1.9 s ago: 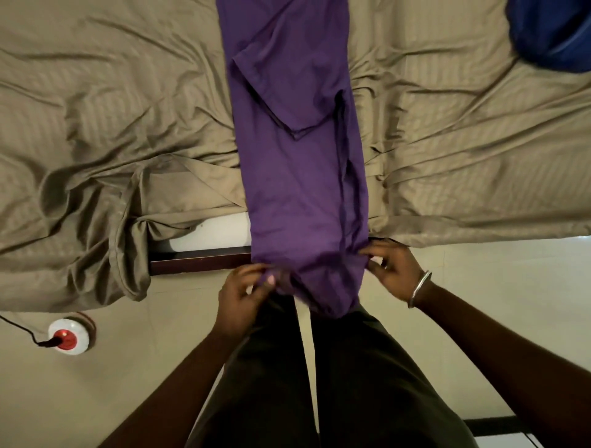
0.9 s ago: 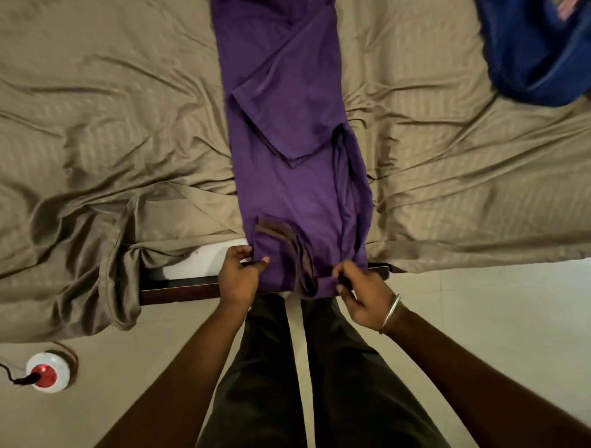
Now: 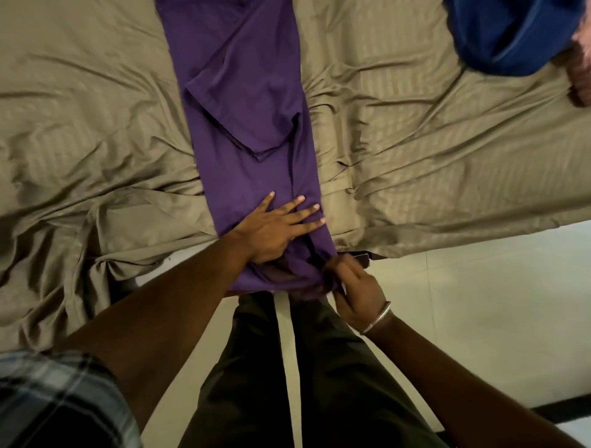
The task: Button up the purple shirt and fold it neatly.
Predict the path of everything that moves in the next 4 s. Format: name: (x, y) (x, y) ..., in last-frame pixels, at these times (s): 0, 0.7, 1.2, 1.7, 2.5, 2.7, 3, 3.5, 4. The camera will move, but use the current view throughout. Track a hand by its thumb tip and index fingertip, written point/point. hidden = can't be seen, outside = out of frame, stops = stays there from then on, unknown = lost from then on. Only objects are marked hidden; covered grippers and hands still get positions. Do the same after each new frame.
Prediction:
purple shirt: (257, 148) (251, 147) (246, 145) (248, 136) (235, 77) (235, 77) (233, 75) (239, 122) (244, 140)
left hand: (291, 236)/(322, 216) (255, 279)/(233, 253) (230, 239)/(212, 231) (225, 236)/(223, 247) (188, 135)/(177, 138) (221, 155)/(201, 157) (204, 148)/(198, 154) (204, 193)/(190, 176) (182, 151)/(188, 151)
right hand: (333, 283)/(323, 263) (323, 258)/(306, 250) (314, 216)/(316, 202) (319, 219)/(324, 231) (322, 117)/(333, 128) (300, 129)/(315, 129) (306, 105)/(307, 106) (303, 159)/(313, 173) (334, 160)/(315, 161)

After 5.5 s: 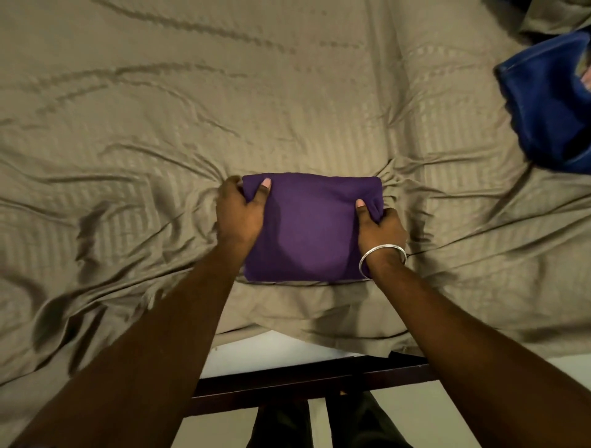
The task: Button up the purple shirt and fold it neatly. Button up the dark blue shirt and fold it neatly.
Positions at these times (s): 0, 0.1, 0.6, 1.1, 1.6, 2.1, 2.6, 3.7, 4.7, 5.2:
purple shirt: (312, 228) (312, 227) (303, 228) (80, 279) (82, 295) (86, 296) hidden hidden hidden hidden
left hand: (265, 178)/(251, 187) (262, 193)/(249, 203) (249, 202)/(253, 199) (5, 251)/(47, 268) (98, 292)/(60, 261) (196, 272)/(187, 244) (494, 212)/(488, 180) (503, 226)/(501, 171) (513, 128)/(514, 42) (510, 131)/(510, 49)
right hand: (363, 200)/(373, 215) (364, 199)/(371, 215) (361, 194)/(358, 206) (144, 234)/(157, 235) (129, 292)/(150, 241) (229, 257)/(236, 239) (528, 216)/(526, 207) outside (536, 154)/(571, 115) (538, 151)/(578, 113)

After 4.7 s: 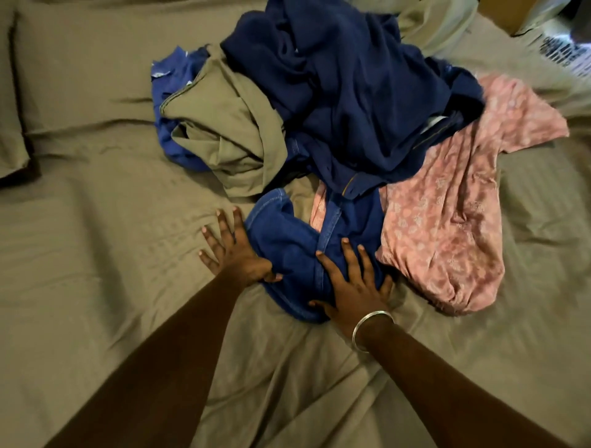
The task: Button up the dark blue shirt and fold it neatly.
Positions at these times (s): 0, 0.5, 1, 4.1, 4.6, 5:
dark blue button-up shirt: (356, 92) (356, 92) (356, 92) (208, 271) (197, 400) (210, 401)
left hand: (283, 275)/(232, 207) (287, 274)/(238, 209) (287, 269)/(235, 207) (188, 204)/(187, 181) (190, 424)/(219, 353) (145, 402)/(163, 364)
right hand: (312, 300)/(320, 250) (311, 297)/(324, 247) (301, 267)/(322, 250) (135, 373)/(150, 386) outside outside

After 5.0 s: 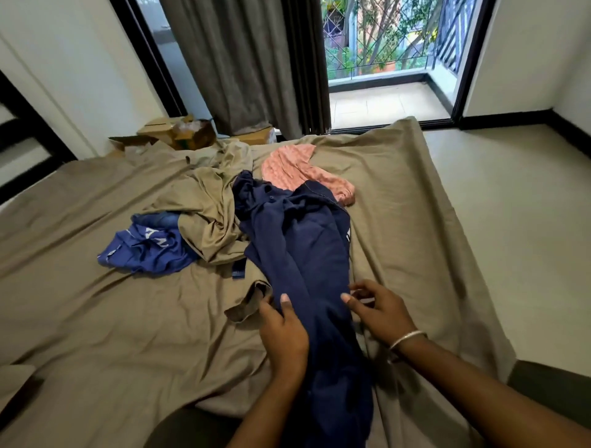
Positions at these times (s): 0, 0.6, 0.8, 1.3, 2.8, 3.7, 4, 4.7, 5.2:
dark blue button-up shirt: (309, 286) (341, 298) (345, 318) (353, 339) (343, 120) (277, 15) outside outside (321, 107)
left hand: (281, 294)/(272, 292) (303, 274)/(321, 275) (316, 297)/(308, 296) (360, 316)/(341, 339) outside outside unknown
right hand: (343, 296)/(348, 291) (345, 300)/(345, 305) (335, 311)/(353, 330) (355, 297)/(356, 292) outside unknown

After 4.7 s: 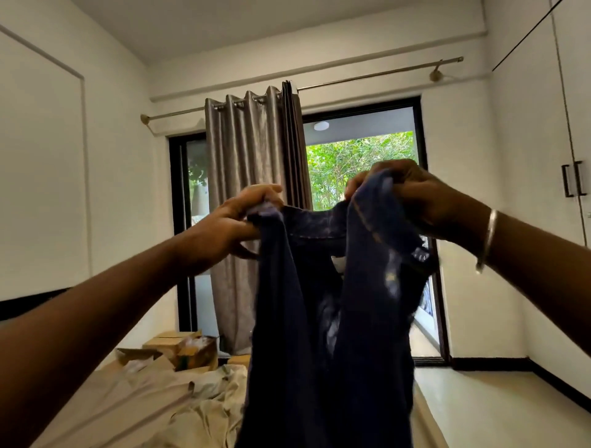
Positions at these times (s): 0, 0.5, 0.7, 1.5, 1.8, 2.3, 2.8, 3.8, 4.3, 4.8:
dark blue button-up shirt: (332, 323) (333, 383) (329, 438) outside outside outside outside outside outside outside
left hand: (273, 229)/(279, 216) (314, 284)/(308, 276) (301, 320)/(283, 281) outside outside outside outside outside outside outside
right hand: (364, 201)/(362, 199) (332, 272)/(334, 274) (331, 307)/(332, 292) outside outside outside outside outside outside outside

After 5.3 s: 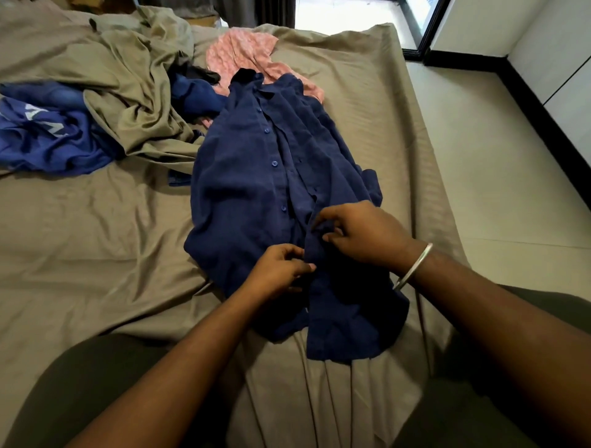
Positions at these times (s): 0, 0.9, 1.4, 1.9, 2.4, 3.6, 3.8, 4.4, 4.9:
left hand: (315, 266)/(312, 260) (274, 272)/(268, 269) (295, 250)/(285, 264) (293, 258)/(280, 261) (294, 252)/(279, 257) (302, 251)/(290, 256) (299, 251)/(290, 253) (289, 243)/(297, 248) (296, 238)/(289, 265)
right hand: (324, 232)/(309, 222) (286, 301)/(299, 300) (277, 324)/(289, 310) (320, 258)/(306, 256) (314, 241)/(310, 241) (317, 242)/(307, 238) (315, 252)/(307, 251) (297, 244)/(290, 244) (299, 247)/(293, 245)

